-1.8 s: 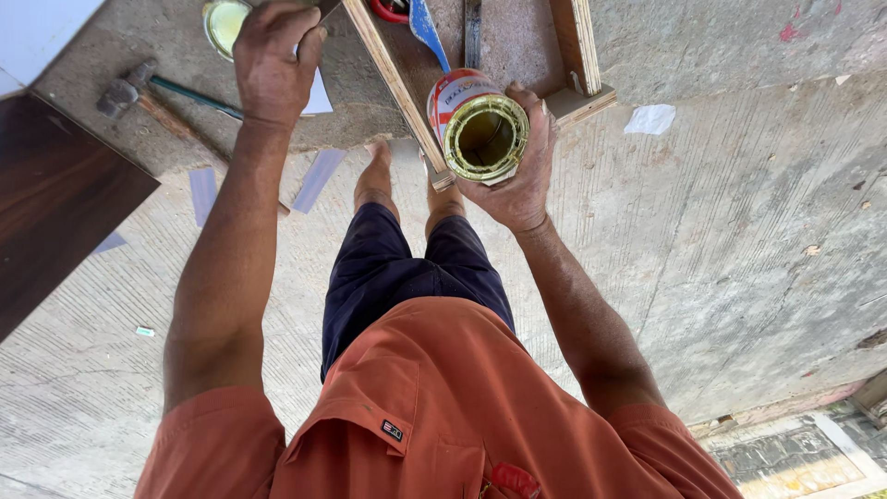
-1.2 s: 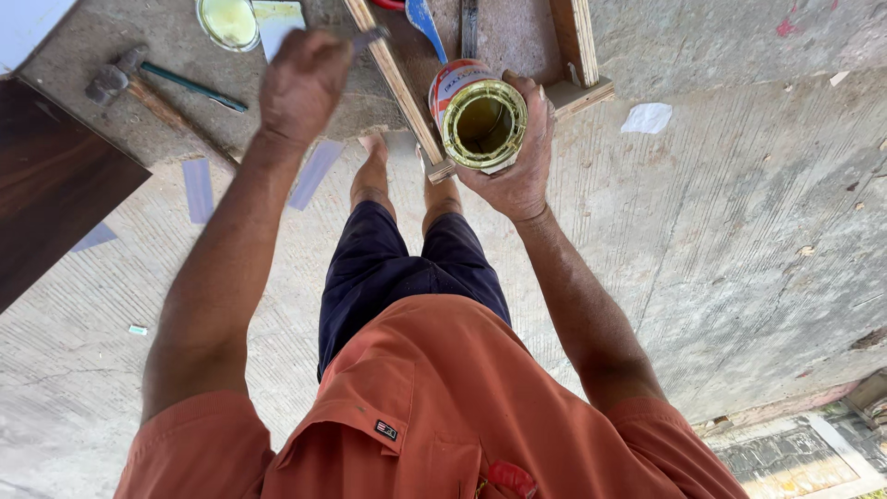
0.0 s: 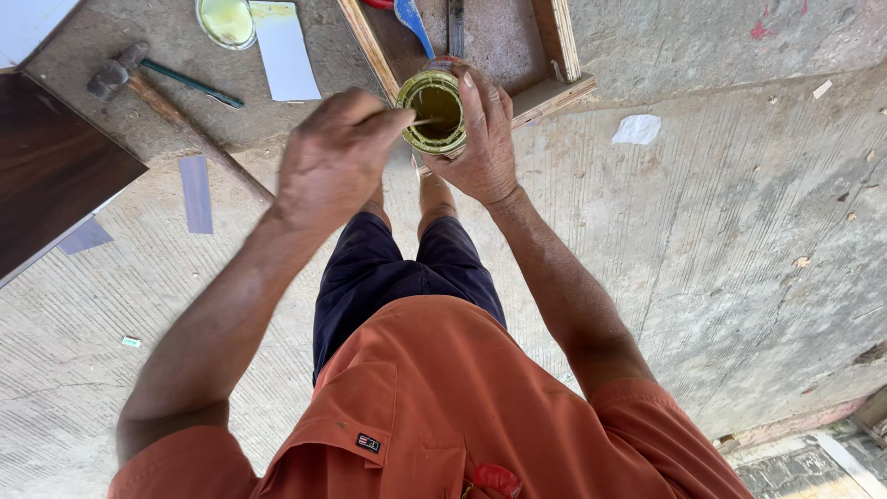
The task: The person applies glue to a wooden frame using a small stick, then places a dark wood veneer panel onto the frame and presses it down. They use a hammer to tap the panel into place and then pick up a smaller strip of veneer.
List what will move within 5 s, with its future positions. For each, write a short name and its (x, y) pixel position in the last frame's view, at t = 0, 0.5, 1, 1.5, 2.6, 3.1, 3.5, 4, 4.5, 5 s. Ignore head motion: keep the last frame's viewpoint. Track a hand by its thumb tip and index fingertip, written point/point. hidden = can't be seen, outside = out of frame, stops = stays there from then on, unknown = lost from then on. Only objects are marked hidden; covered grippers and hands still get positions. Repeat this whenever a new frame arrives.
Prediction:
red and white glue can: (435, 108) (430, 112) (430, 105) (508, 91) (487, 122) (487, 124) (489, 124) (490, 124) (494, 121) (481, 120)
small flat glue stick: (420, 122) (406, 115) (401, 114) (366, 88) (359, 65) (375, 110) (344, 57) (381, 101) (402, 144) (358, 90)
left hand: (391, 116)/(393, 118) (405, 110)/(395, 112) (365, 98)/(359, 90) (341, 85)/(340, 80) (346, 77)/(346, 80) (358, 103)/(356, 103) (339, 63)/(340, 57) (371, 121)/(370, 120) (384, 143)/(383, 147) (344, 117)/(346, 107)
right hand: (420, 141)/(464, 79) (411, 147)/(445, 84) (418, 139)/(456, 78) (475, 124)/(577, 61) (463, 151)/(542, 90) (460, 152)/(543, 92) (462, 148)/(546, 98) (462, 150)/(549, 100) (463, 149)/(549, 94) (459, 147)/(524, 96)

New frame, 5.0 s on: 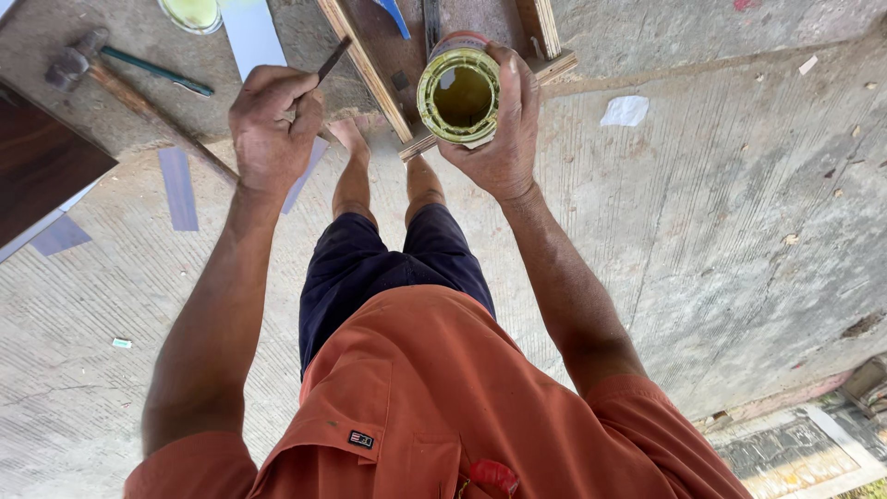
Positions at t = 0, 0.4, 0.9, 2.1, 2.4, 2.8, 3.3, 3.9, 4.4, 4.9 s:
red and white glue can: (460, 90) (434, 80) (427, 81) (483, 56) (469, 61) (465, 59) (465, 61) (465, 53) (482, 60) (484, 76)
small flat glue stick: (330, 61) (424, 84) (397, 86) (374, 137) (376, 141) (369, 123) (366, 109) (311, 52) (352, 62) (373, 117)
left hand: (316, 91)/(318, 80) (403, 76)/(399, 104) (374, 72)/(367, 70) (355, 149)/(353, 147) (358, 155)/(357, 153) (356, 133)/(353, 130) (355, 115)/(350, 119) (304, 68)/(305, 68) (333, 50)/(331, 53) (357, 112)/(356, 115)
right hand: (440, 121)/(503, 60) (423, 112)/(463, 47) (418, 120)/(459, 49) (457, 92)/(537, 12) (446, 96)/(519, 19) (442, 97)/(514, 18) (443, 96)/(513, 17) (441, 94)/(518, 13) (451, 97)/(539, 20) (447, 111)/(542, 45)

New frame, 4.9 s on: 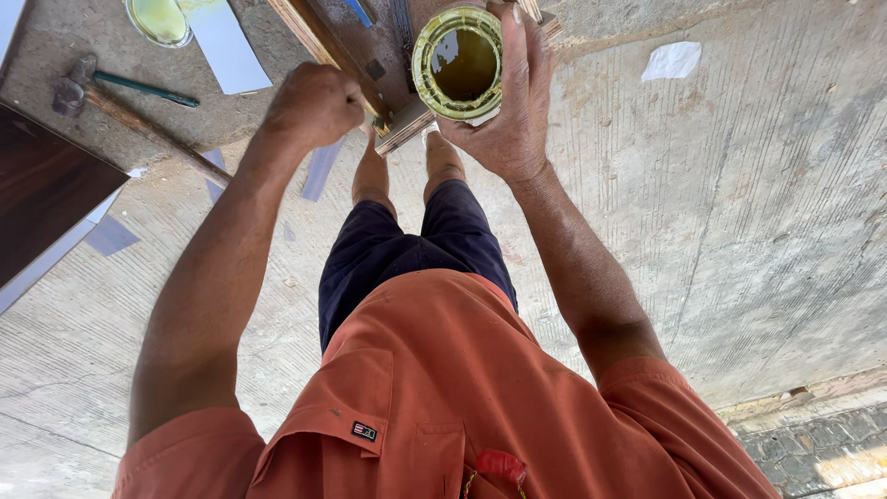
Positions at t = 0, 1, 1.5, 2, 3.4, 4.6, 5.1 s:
red and white glue can: (462, 64) (410, 53) (390, 35) (389, 31) outside outside outside
round metal can lid: (159, 18) (159, 18) (159, 18) (159, 18) (159, 18) (159, 18) outside
small flat glue stick: (371, 111) (362, 125) hidden hidden (340, 60) (250, 178) (217, 46)
left hand: (355, 108)/(355, 110) (350, 128)/(344, 134) unknown
right hand: (434, 101)/(512, 27) (417, 93)/outside (402, 88)/outside (401, 85)/outside outside (120, 30)/outside outside

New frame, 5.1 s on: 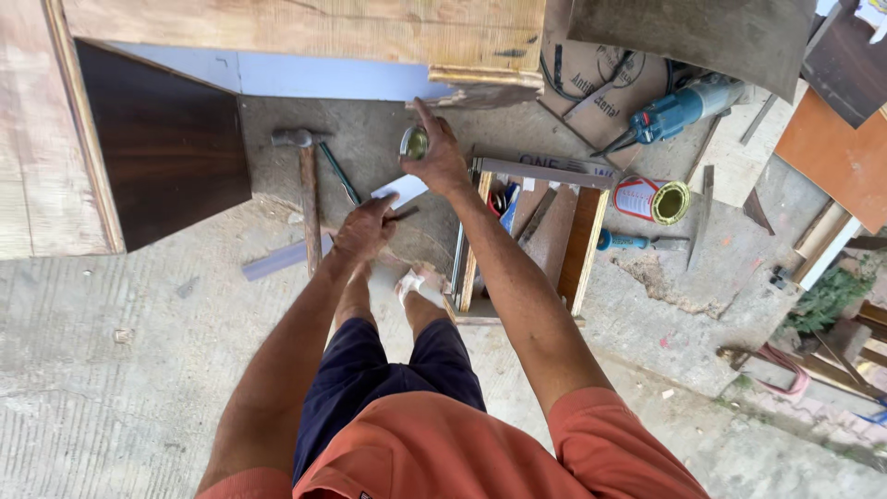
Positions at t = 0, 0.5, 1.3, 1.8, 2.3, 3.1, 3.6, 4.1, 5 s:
round metal can lid: (413, 144) (419, 144) (681, 203) (661, 205) (671, 197) stops
small flat glue stick: (403, 215) (395, 199) (400, 205) (452, 199) (680, 216) (659, 216) (673, 204) stops
dark wood veneer panel: (693, 35) (693, 35) (693, 35) (693, 35) (693, 35) (693, 35) (693, 35) (748, 28) (675, 174)
left hand: (402, 216)/(409, 186) (409, 212)/(412, 188) (381, 217)/(383, 195) (443, 210)/(437, 192) (652, 219)/(655, 214) (633, 211)/(632, 205) (641, 64)/(635, 72) (661, 9)/(666, 8) (461, 211)/(455, 220)
right hand: (390, 154)/(411, 70) (394, 157)/(423, 79) (664, 201)/(700, 200) (632, 221)/(659, 210) (595, 302)/(613, 292) (562, 327)/(570, 317) (570, 335)/(576, 325) (596, 331)/(602, 323) (778, 332)/(741, 283)

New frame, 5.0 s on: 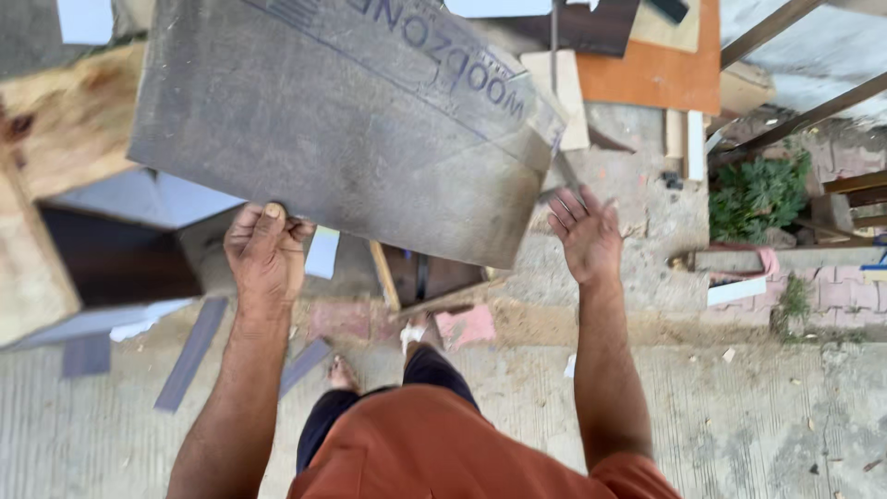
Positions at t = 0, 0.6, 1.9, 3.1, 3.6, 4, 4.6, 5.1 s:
dark wood veneer panel: (346, 118) (156, 312) (280, 397) outside outside (66, 431) outside outside
left hand: (274, 212)/(275, 220) (122, 405)/(124, 412) (103, 424)/(141, 397) outside outside outside outside outside
right hand: (614, 206)/(578, 190) (455, 269)/(465, 249) (524, 280)/(523, 254) (459, 294)/(454, 258) (402, 315)/(397, 247) (387, 283)/(386, 253) (335, 137)/(340, 117) (300, 61)/(303, 52)

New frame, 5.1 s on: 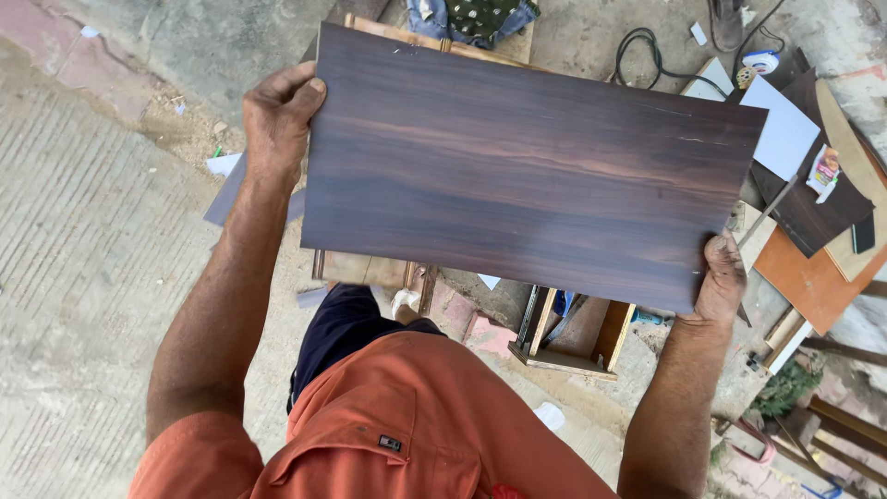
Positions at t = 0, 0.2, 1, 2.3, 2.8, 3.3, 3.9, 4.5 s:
dark wood veneer panel: (527, 169) (516, 166) (518, 164) (479, 165) (482, 160) (484, 163) (478, 154) (495, 177)
left hand: (316, 87)/(315, 69) (322, 77)/(320, 63) (332, 87)/(331, 77) (291, 97)/(276, 88) (269, 85)/(249, 69) (260, 83)/(246, 58) (243, 71)/(226, 44) (293, 86)/(288, 97)
right hand: (720, 240)/(710, 216) (702, 233)/(696, 211) (698, 219)/(686, 201) (624, 217)/(634, 203) (613, 218)/(627, 199) (612, 222)/(631, 197) (606, 219)/(623, 187) (605, 233)/(617, 200)

